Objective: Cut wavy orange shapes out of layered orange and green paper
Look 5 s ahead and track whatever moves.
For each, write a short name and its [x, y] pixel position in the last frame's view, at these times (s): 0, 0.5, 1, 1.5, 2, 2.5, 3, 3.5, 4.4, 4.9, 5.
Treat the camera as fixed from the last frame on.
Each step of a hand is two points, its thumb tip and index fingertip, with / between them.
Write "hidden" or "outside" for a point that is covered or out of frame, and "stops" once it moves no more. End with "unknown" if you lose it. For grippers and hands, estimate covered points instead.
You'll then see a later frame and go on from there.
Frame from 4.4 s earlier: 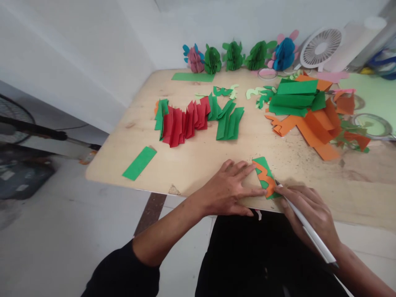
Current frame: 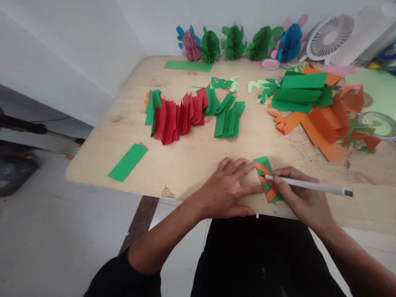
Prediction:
white pen: [308, 186] [306, 185] [306, 185] [309, 185] [310, 185] [311, 186] [311, 186] [317, 191] [310, 219] stops
right hand: [273, 178]/[271, 178] [271, 178]/[269, 178] [271, 178]/[269, 178] [273, 176]/[272, 177] [276, 175]/[274, 176] [277, 175]/[274, 177] [275, 176]/[273, 178] [280, 179]/[277, 179] [282, 196]/[276, 188] stops

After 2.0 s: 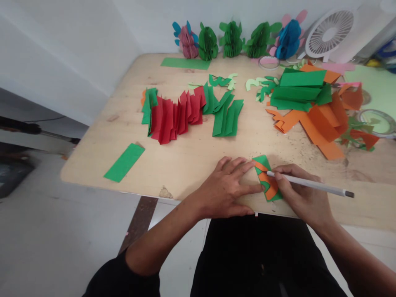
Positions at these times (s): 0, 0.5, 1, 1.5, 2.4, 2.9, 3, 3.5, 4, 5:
white pen: [309, 184] [310, 185] [310, 185] [316, 190] [309, 218] [309, 218] [310, 218] [311, 218] [306, 220] [305, 220]
left hand: [254, 215]/[264, 189] [254, 215]/[263, 189] [254, 214]/[263, 189] [255, 216]/[264, 189] [255, 215]/[263, 189] [256, 216]/[264, 189] [255, 215]/[264, 189] [254, 216]/[263, 188] [255, 216]/[263, 186] [255, 217]/[258, 178]
right hand: [275, 174]/[273, 175] [276, 174]/[273, 176] [274, 175]/[272, 176] [278, 178]/[276, 177] [281, 195]/[274, 187] stops

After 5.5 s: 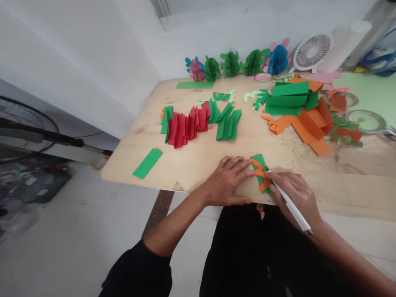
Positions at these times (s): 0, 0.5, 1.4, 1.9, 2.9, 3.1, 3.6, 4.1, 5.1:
white pen: [290, 202] [286, 200] [277, 192] [277, 193] [276, 193] [276, 193] [276, 192] [278, 193] [286, 189]
left hand: [252, 206]/[255, 176] [252, 205]/[256, 176] [252, 205]/[258, 175] [253, 206]/[258, 175] [255, 207]/[258, 177] [258, 210]/[259, 180] [258, 216]/[264, 190] stops
right hand: [272, 185]/[266, 177] [271, 183]/[266, 175] [265, 183]/[257, 168] [265, 184]/[257, 169] [265, 184]/[257, 169] [264, 183]/[257, 169] [265, 183]/[258, 170] [265, 184]/[258, 170] [270, 178]/[265, 168]

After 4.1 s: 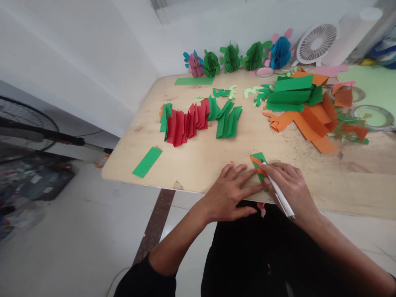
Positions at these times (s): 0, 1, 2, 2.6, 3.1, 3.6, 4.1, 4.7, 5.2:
white pen: [279, 192] [288, 188] [288, 189] [285, 192] [286, 192] [286, 192] [285, 191] [308, 181] [301, 182]
right hand: [266, 183]/[259, 169] [272, 177]/[266, 166] [271, 178]/[265, 166] [269, 179]/[263, 167] [269, 178]/[264, 168] [269, 178]/[263, 167] [269, 179]/[263, 167] [276, 175]/[269, 169] [268, 177]/[266, 175]

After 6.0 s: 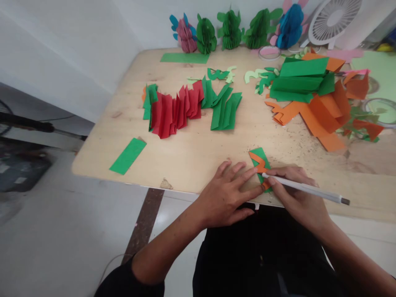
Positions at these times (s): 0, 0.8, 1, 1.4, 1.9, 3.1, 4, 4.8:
white pen: [306, 188] [312, 193] [313, 194] [316, 196] [318, 196] [317, 194] [315, 193] [319, 192]
right hand: [269, 179]/[267, 178] [273, 180]/[272, 179] [276, 181]/[273, 180] [277, 182]/[275, 181] [278, 182]/[277, 182] [276, 185]/[275, 187] [275, 185]/[274, 189] [278, 182]/[277, 185]

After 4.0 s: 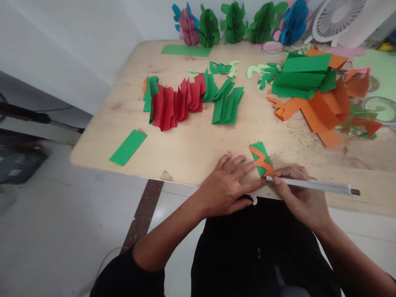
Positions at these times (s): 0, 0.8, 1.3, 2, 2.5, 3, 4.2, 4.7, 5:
white pen: [312, 185] [316, 185] [317, 184] [318, 184] [313, 182] [337, 192] [337, 200] stops
left hand: [252, 202]/[263, 183] [252, 201]/[264, 183] [252, 202]/[264, 183] [253, 202]/[263, 184] [253, 202]/[263, 184] [251, 203]/[263, 185] [255, 167]/[257, 166] [250, 158]/[256, 150] [252, 156]/[256, 157]
right hand: [274, 177]/[273, 182] [277, 174]/[276, 178] [278, 174]/[277, 178] [280, 174]/[278, 177] [277, 172]/[275, 175] [296, 174]/[289, 166] [314, 184]/[302, 175] [310, 183]/[299, 173] [308, 182]/[298, 172]

